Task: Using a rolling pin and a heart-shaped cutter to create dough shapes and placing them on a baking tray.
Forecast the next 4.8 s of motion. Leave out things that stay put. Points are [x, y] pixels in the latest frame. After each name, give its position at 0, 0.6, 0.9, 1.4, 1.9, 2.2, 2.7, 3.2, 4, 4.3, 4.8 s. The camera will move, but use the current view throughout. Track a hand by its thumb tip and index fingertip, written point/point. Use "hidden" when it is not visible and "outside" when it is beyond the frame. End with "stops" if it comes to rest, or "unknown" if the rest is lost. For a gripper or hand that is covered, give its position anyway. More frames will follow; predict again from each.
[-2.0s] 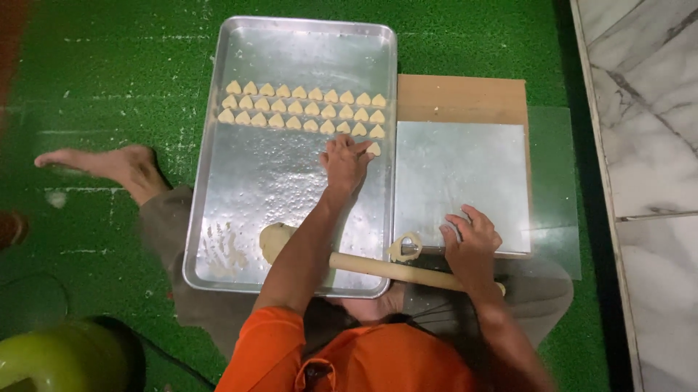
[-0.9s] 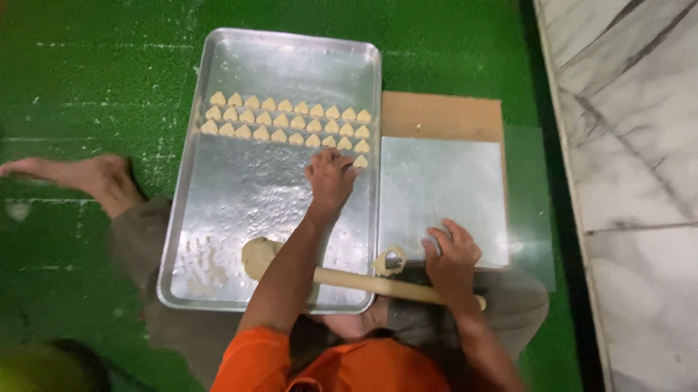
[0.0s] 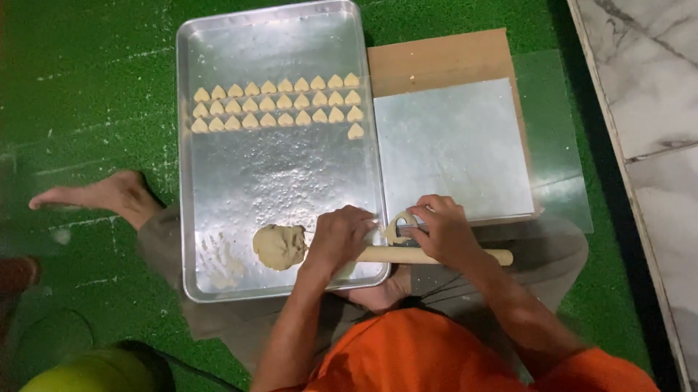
small piece of dough: [399, 226] [401, 209] [408, 206] [381, 220] [316, 241] [331, 245] [357, 250] [353, 244] [286, 245] [281, 240] [267, 246]
left hand: [371, 223]/[375, 219] [398, 213]/[399, 202] [398, 209]/[404, 199] [387, 226]/[391, 206] [309, 226]/[325, 240] [330, 236]/[316, 205] [353, 252]/[354, 235] [350, 248]/[352, 236] [264, 241]/[281, 238] [262, 240]/[282, 225] [272, 235]/[277, 227]
right hand: [406, 231]/[407, 213] [403, 214]/[412, 207] [407, 219]/[404, 204] [392, 239]/[400, 195] [413, 214]/[410, 208] [364, 261]/[363, 244] [367, 248]/[362, 241] [364, 243]/[357, 237] [355, 258]/[350, 248] [351, 265]/[345, 252] [364, 268]/[358, 255]

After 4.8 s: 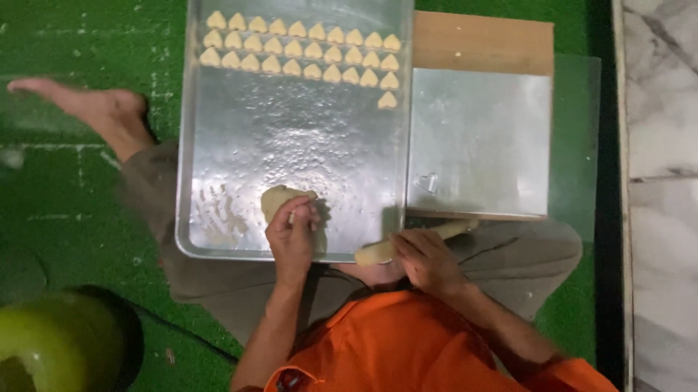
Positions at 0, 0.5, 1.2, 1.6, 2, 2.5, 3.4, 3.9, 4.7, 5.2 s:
wooden rolling pin: [419, 241] [442, 220] stops
small piece of dough: [294, 218] [258, 205] hidden hidden hidden hidden [388, 224] [402, 236] [399, 223] [400, 229]
left hand: [304, 207]/[308, 199] [262, 202]/[264, 187] [268, 189]/[269, 173] [277, 186]/[280, 170] [286, 186]/[290, 171] [288, 198]/[295, 179] [384, 231]/[389, 225] [389, 232]/[391, 228] [398, 230]/[399, 219] [395, 217]/[398, 230]
right hand: [394, 254]/[390, 240] [311, 201]/[303, 189] [297, 216]/[289, 199] [307, 207]/[302, 199] [315, 224]/[312, 216] [370, 228]/[366, 223] [388, 231]/[397, 213] [406, 247]/[403, 228] [400, 227]/[394, 245] [395, 242]/[397, 218]

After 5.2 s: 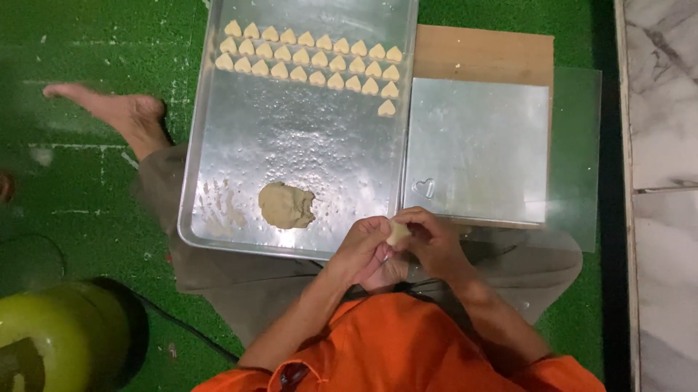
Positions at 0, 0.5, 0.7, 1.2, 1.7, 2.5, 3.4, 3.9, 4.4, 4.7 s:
heart-shaped metal cutter: [424, 188] [424, 188] [424, 188] [424, 188] [424, 188] [489, 163] stops
small piece of dough: [397, 232] [404, 220] [406, 223] [401, 238] [389, 234] [370, 222] [391, 230] [404, 222] [409, 208] [408, 204]
left hand: [392, 220]/[395, 233] [396, 220]/[398, 218] [402, 222]/[402, 206] [406, 246]/[408, 227] [387, 234]/[389, 218] [367, 222]/[370, 212] [392, 233]/[388, 224] [392, 220]/[393, 211] [407, 212]/[405, 203] [406, 204]/[407, 198]
right hand: [391, 244]/[394, 221] [420, 206]/[404, 215] [399, 233]/[402, 212] [410, 233]/[401, 246] [399, 239]/[394, 236] [462, 185]/[465, 176] [394, 241]/[398, 224] [413, 218]/[419, 210] [409, 214]/[410, 200] [415, 208]/[416, 191]

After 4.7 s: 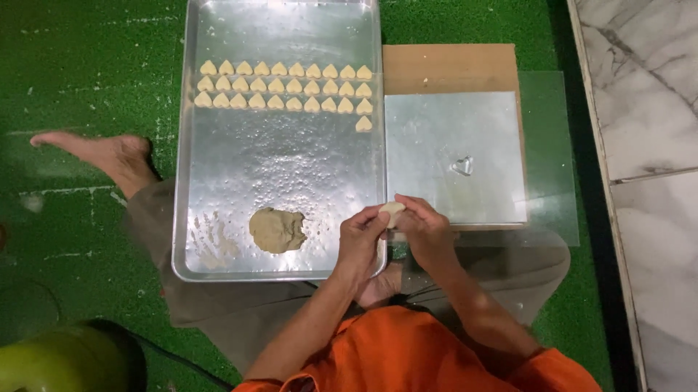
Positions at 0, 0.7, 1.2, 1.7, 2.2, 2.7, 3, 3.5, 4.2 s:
small piece of dough: [392, 212] [391, 210] [394, 204] [396, 208] [395, 204] [398, 199] [396, 206] [399, 206] [392, 207]
left hand: [390, 213]/[390, 207] [380, 207]/[387, 204] [379, 201]/[387, 201] [390, 204]/[393, 196] [394, 206]/[392, 197] [386, 202]/[388, 197] [392, 211]/[393, 206] [396, 215]/[391, 199] [391, 220]/[379, 188]

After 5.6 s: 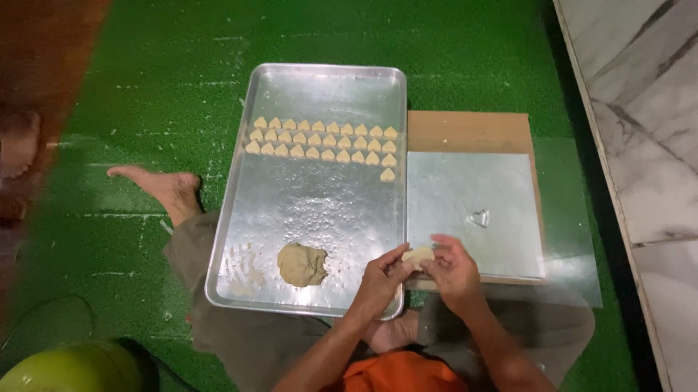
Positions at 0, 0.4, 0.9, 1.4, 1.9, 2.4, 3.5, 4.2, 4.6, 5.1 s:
wooden rolling pin: hidden hidden hidden hidden hidden hidden hidden [450, 285] [443, 290] [397, 338]
small piece of dough: [418, 257] [414, 255] [408, 260] [409, 251] [402, 252] [405, 261] [426, 246] [420, 245] stops
left hand: [411, 265]/[407, 248] [399, 254]/[406, 257] [411, 263]/[411, 258] [398, 249]/[403, 248] [397, 251]/[399, 246] [400, 259]/[402, 251] [430, 245]/[426, 235] [380, 263]/[384, 256] [364, 284]/[369, 276] [361, 327]/[366, 323]
right hand: [422, 262]/[431, 237] [425, 256]/[427, 236] [414, 270]/[423, 242] [415, 266]/[424, 236] [407, 261]/[414, 246] [411, 263]/[412, 248] [444, 252]/[441, 246] [398, 293]/[396, 302] [399, 297]/[399, 303] [400, 348]/[389, 339]

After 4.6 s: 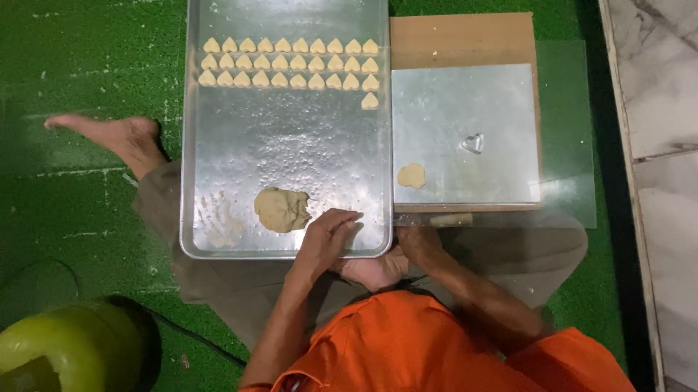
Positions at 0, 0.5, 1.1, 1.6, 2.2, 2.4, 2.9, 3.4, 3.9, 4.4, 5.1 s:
wooden rolling pin: [436, 220] [390, 270] [400, 202] [420, 178] [418, 159] [421, 170] [422, 178] [420, 166] [425, 188] [421, 169] [433, 187]
left hand: [353, 222]/[358, 213] [352, 266]/[358, 261] [363, 207]/[363, 196] [380, 166]/[373, 150] [379, 126]/[371, 105] [380, 146]/[372, 124] [377, 159]/[370, 135] [375, 135]/[368, 108] [377, 154]/[367, 130] [377, 133]/[367, 112] [378, 181]/[366, 152]
right hand: [391, 230]/[391, 236] [393, 279]/[382, 272] [451, 214]/[452, 196] [456, 166]/[456, 139] [458, 133]/[465, 106] [446, 160]/[462, 127] [454, 169]/[467, 134] [452, 141]/[462, 110] [452, 183]/[465, 152] [455, 139]/[466, 112] [455, 191]/[473, 153]

